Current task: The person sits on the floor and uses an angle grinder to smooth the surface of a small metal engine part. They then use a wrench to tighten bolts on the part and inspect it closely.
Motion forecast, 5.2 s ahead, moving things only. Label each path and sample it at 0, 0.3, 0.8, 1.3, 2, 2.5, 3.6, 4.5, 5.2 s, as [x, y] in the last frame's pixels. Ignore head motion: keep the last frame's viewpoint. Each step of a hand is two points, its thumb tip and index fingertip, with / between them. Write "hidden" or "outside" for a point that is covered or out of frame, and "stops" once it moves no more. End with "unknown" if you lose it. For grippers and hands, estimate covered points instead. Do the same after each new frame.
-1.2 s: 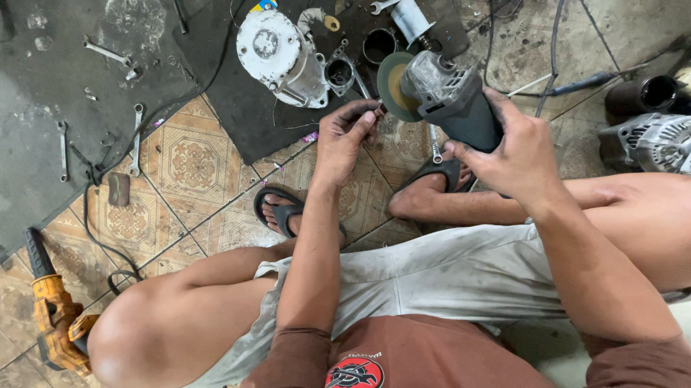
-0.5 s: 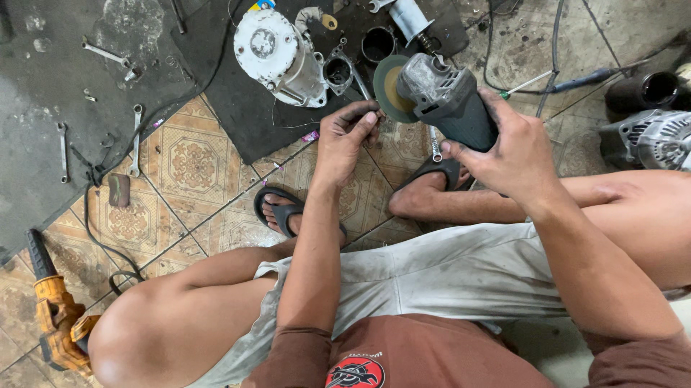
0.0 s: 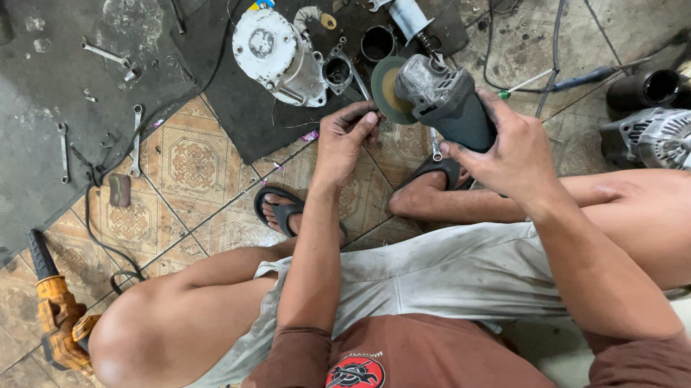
gray angle grinder: [444, 101] [444, 101] [446, 100] [443, 102] [443, 100] [457, 90] [443, 101] [443, 102] [473, 81]
right hand: [442, 148]/[479, 89] [443, 147]/[479, 89] [445, 147]/[483, 88] [443, 147]/[479, 90] [442, 146]/[479, 88] [453, 138]/[490, 83] [444, 147]/[479, 91] [445, 146]/[477, 90] [466, 128]/[504, 78]

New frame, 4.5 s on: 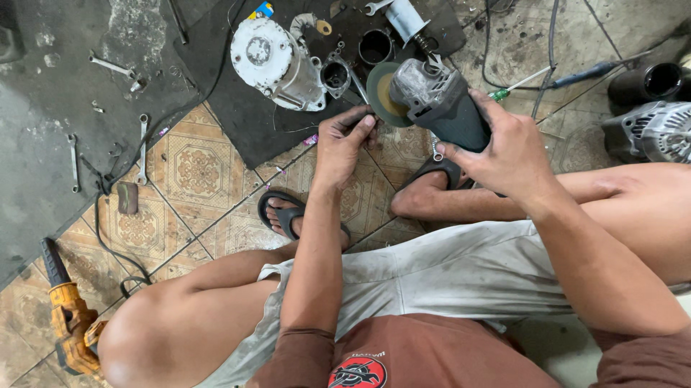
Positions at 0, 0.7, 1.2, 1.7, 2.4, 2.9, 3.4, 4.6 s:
gray angle grinder: [438, 105] [468, 83] [471, 82] [471, 81] [470, 84] [470, 83] [455, 90] [450, 98]
small copper-colored engine part: [375, 116] [376, 109] [368, 104] [368, 101] [367, 101] [368, 99] [377, 107] [381, 111]
left hand: [371, 118]/[377, 110] [366, 115]/[374, 107] [364, 109]/[370, 99] [366, 109]/[369, 99] [368, 110]/[367, 102] [367, 110]/[368, 96] [374, 115]/[374, 102] [378, 118]/[379, 105]
right hand: [442, 148]/[472, 91] [463, 129]/[499, 78] [465, 127]/[502, 76] [466, 126]/[505, 75] [466, 129]/[505, 77] [467, 129]/[504, 78] [458, 138]/[492, 83] [447, 145]/[481, 82]

